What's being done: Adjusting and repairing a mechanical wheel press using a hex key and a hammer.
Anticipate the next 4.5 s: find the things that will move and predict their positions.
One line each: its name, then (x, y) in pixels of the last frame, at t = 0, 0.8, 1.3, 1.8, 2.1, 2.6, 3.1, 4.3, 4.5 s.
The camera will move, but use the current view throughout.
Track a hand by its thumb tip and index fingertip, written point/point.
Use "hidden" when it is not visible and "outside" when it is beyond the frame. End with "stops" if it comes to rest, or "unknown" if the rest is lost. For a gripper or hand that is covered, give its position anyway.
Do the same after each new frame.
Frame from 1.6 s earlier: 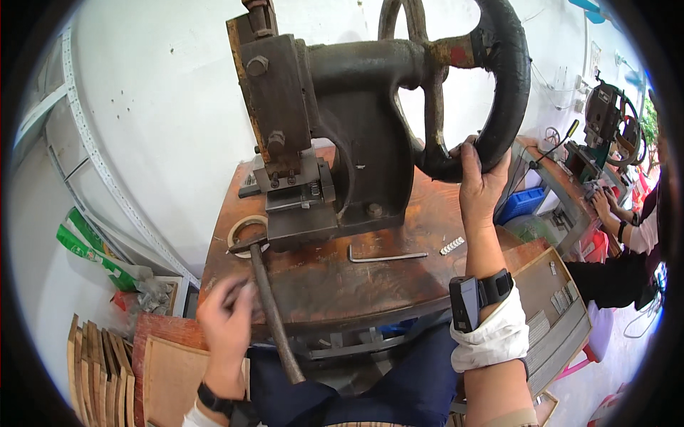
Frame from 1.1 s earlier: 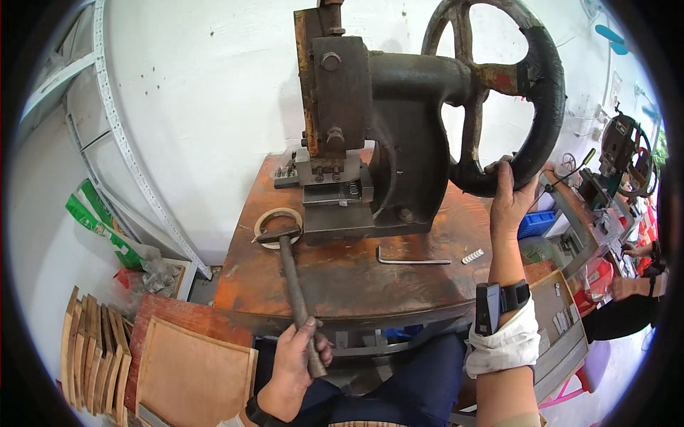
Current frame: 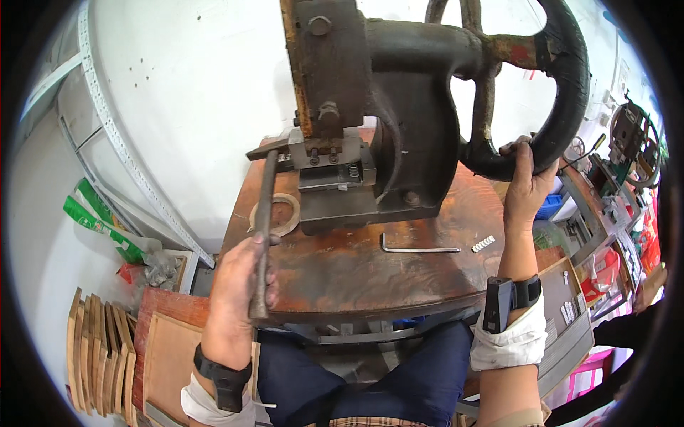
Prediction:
metal hammer: (263, 222) (226, 254) (263, 278) (276, 280) (281, 279) stops
left hand: (254, 235)/(272, 244) (225, 282)/(241, 278) (268, 299)/(276, 309) (276, 292)/(284, 311) (261, 292)/(278, 320) (253, 307)/(274, 336) (254, 308)/(272, 336) (292, 303)/(309, 320) (291, 303)/(305, 318)
right hand: (519, 144)/(532, 137) (526, 163)/(547, 152) (384, 177)/(379, 144) (368, 208)/(369, 191) (372, 270)/(388, 277) unknown

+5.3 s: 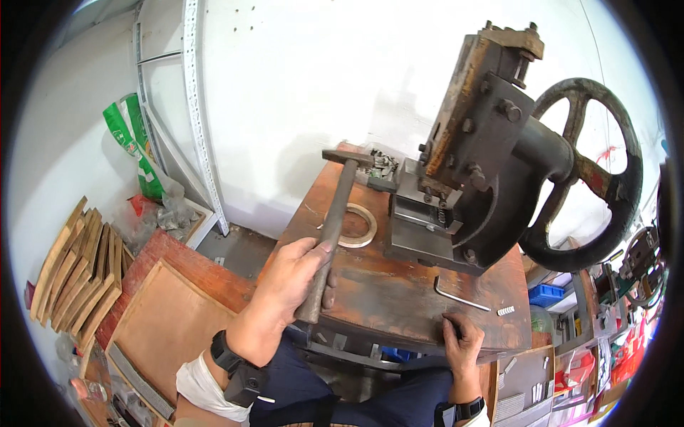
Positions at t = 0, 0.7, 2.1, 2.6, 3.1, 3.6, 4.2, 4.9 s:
metal hammer: (332, 230) (358, 237) (324, 246) (359, 245) (288, 220) (332, 249) (341, 243) (341, 243)
silver L-shaped hex key: (458, 299) (458, 299) (458, 299) (458, 299) (458, 299) (458, 299) (470, 294) (448, 231)
left hand: (331, 242)/(337, 255) (358, 253)/(364, 262) (312, 264)/(321, 268) (348, 259)/(355, 266) (290, 240)/(287, 243) (334, 270)/(318, 266) (361, 258)/(359, 254) (427, 231)/(420, 211)
right hand: (446, 321)/(447, 316) (446, 322)/(447, 318) (442, 325)/(446, 319) (444, 325)/(447, 320) (440, 325)/(443, 319) (446, 327)/(450, 320) (472, 305)/(478, 292) (456, 242)/(454, 228)

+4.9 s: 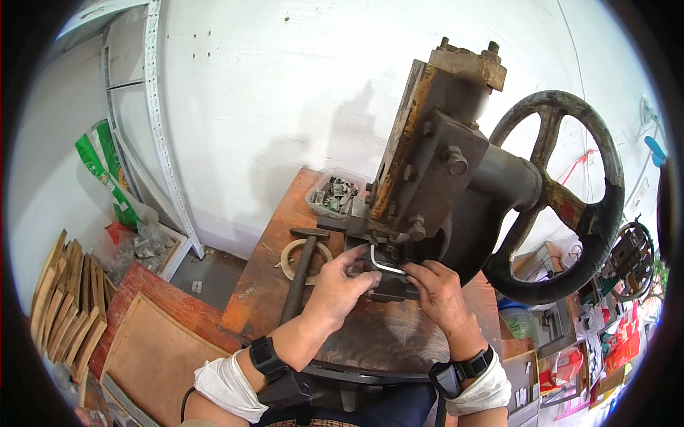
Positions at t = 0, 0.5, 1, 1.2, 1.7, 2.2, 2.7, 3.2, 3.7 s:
left hand: (379, 274)/(374, 250) (387, 277)/(385, 249) (390, 269)/(387, 249) (385, 267)/(388, 251) (383, 258)/(389, 253) (378, 261)/(385, 259) (379, 260)/(383, 255) (381, 262)/(382, 249) (383, 259)/(382, 245)
right hand: (412, 280)/(409, 267) (428, 275)/(418, 259) (426, 278)/(416, 264) (424, 279)/(415, 265) (433, 268)/(421, 255) (419, 291)/(410, 268) (415, 288)/(404, 267) (408, 281)/(411, 272) (396, 282)/(400, 277)

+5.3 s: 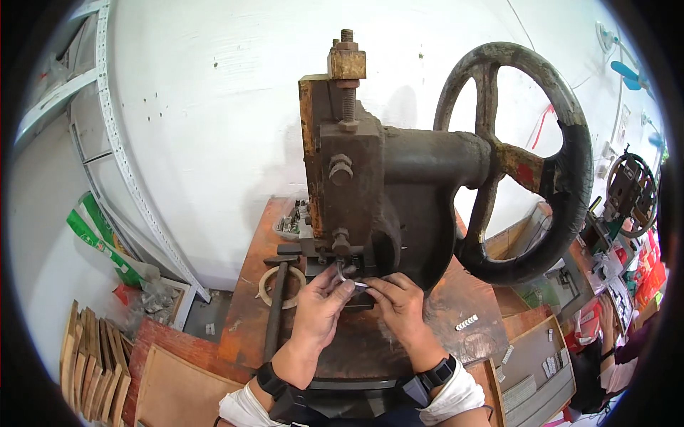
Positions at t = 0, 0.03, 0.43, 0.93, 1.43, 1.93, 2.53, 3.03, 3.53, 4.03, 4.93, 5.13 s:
silver L-shaped hex key: (364, 285) (366, 286) (367, 285) (369, 279) (369, 289) (370, 288) (377, 291) (377, 294) (384, 297) (392, 267) (386, 252) (395, 259)
left hand: (351, 284)/(348, 262) (351, 283)/(349, 262) (348, 280)/(344, 259) (349, 276)/(350, 260) (347, 279)/(348, 265) (348, 273)/(347, 260) (365, 278)/(345, 261) (369, 279)/(353, 262) (375, 286)/(371, 285) (352, 274)/(358, 269) (343, 267)/(352, 265) (352, 272)/(359, 268)
right hand: (370, 293)/(369, 282) (370, 292)/(369, 281) (372, 290)/(373, 279) (379, 287)/(378, 275) (386, 304)/(386, 284) (385, 299)/(384, 288) (396, 303)/(399, 301) (394, 304)/(394, 298) (391, 305)/(391, 297) (428, 244)/(425, 244) (419, 215)/(422, 229) (426, 226)/(429, 239)

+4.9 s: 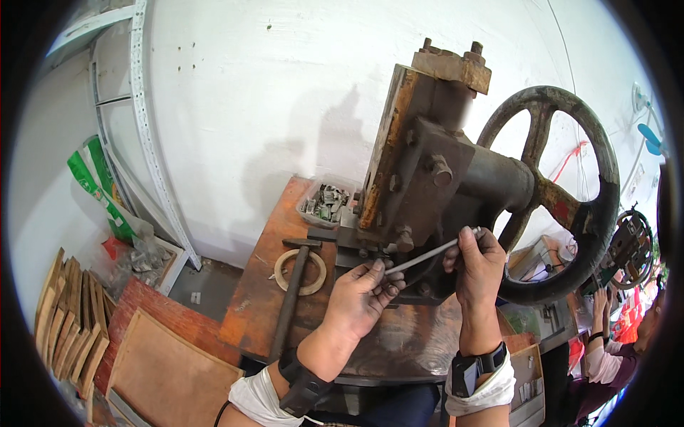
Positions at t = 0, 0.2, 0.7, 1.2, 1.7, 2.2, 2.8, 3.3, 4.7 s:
silver L-shaped hex key: (424, 256) (430, 264) (430, 263) (426, 263) (423, 257) (421, 252) (413, 263) (415, 272) (409, 270)
left hand: (377, 263)/(385, 262) (384, 270)/(389, 266) (385, 274)/(390, 268) (381, 275)/(385, 270) (376, 272)/(383, 270) stops
right hand: (464, 227)/(462, 240) (466, 238)/(465, 251) (467, 241)/(466, 254) (463, 243)/(463, 245) (455, 233)/(458, 234) (448, 227)/(458, 215) (441, 271)/(436, 254) (441, 279)/(435, 261) (434, 280)/(433, 263)

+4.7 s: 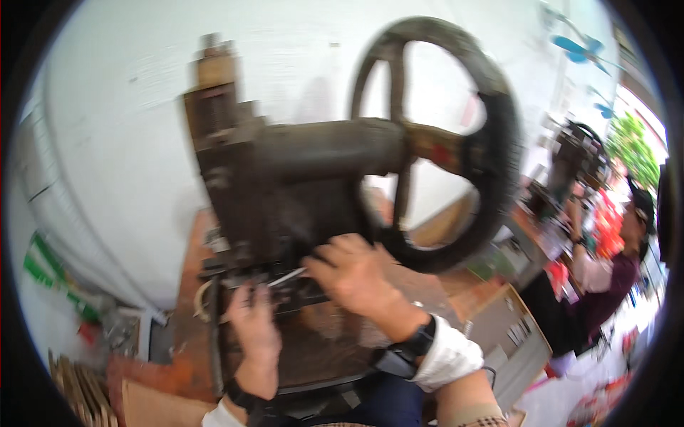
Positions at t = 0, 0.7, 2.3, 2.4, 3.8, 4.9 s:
silver L-shaped hex key: (292, 275) (296, 282) (298, 285) (298, 285) (281, 282) (276, 273)
left hand: (263, 286)/(264, 278) (267, 287)/(272, 277) (276, 288)/(266, 270) (276, 287)/(265, 270) (250, 292)/(252, 276) (254, 288)/(260, 274)
right hand: (319, 279)/(309, 262) (321, 287)/(307, 272) (306, 283)/(319, 283) (306, 284)/(320, 283) (288, 287)/(302, 279) (284, 275)/(294, 250)

